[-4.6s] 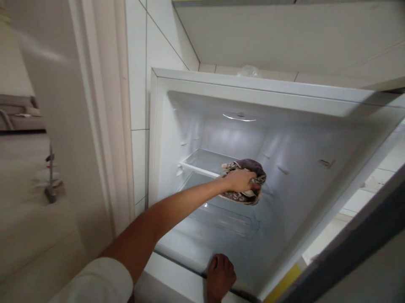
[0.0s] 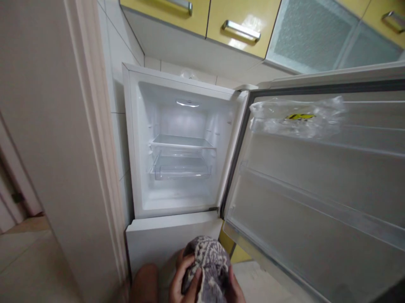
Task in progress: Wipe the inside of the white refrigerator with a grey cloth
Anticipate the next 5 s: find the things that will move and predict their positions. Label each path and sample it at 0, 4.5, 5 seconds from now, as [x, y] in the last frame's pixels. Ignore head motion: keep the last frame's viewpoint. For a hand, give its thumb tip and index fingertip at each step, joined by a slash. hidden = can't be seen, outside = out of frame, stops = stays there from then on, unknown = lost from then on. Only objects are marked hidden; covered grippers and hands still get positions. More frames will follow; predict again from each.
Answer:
grey patterned cloth: [208, 268] outside [146, 290]
white upper refrigerator door: [320, 181] [187, 149] [184, 148]
right hand: [229, 266]/[207, 264] [163, 188]/[148, 174] [137, 256]/[137, 205]

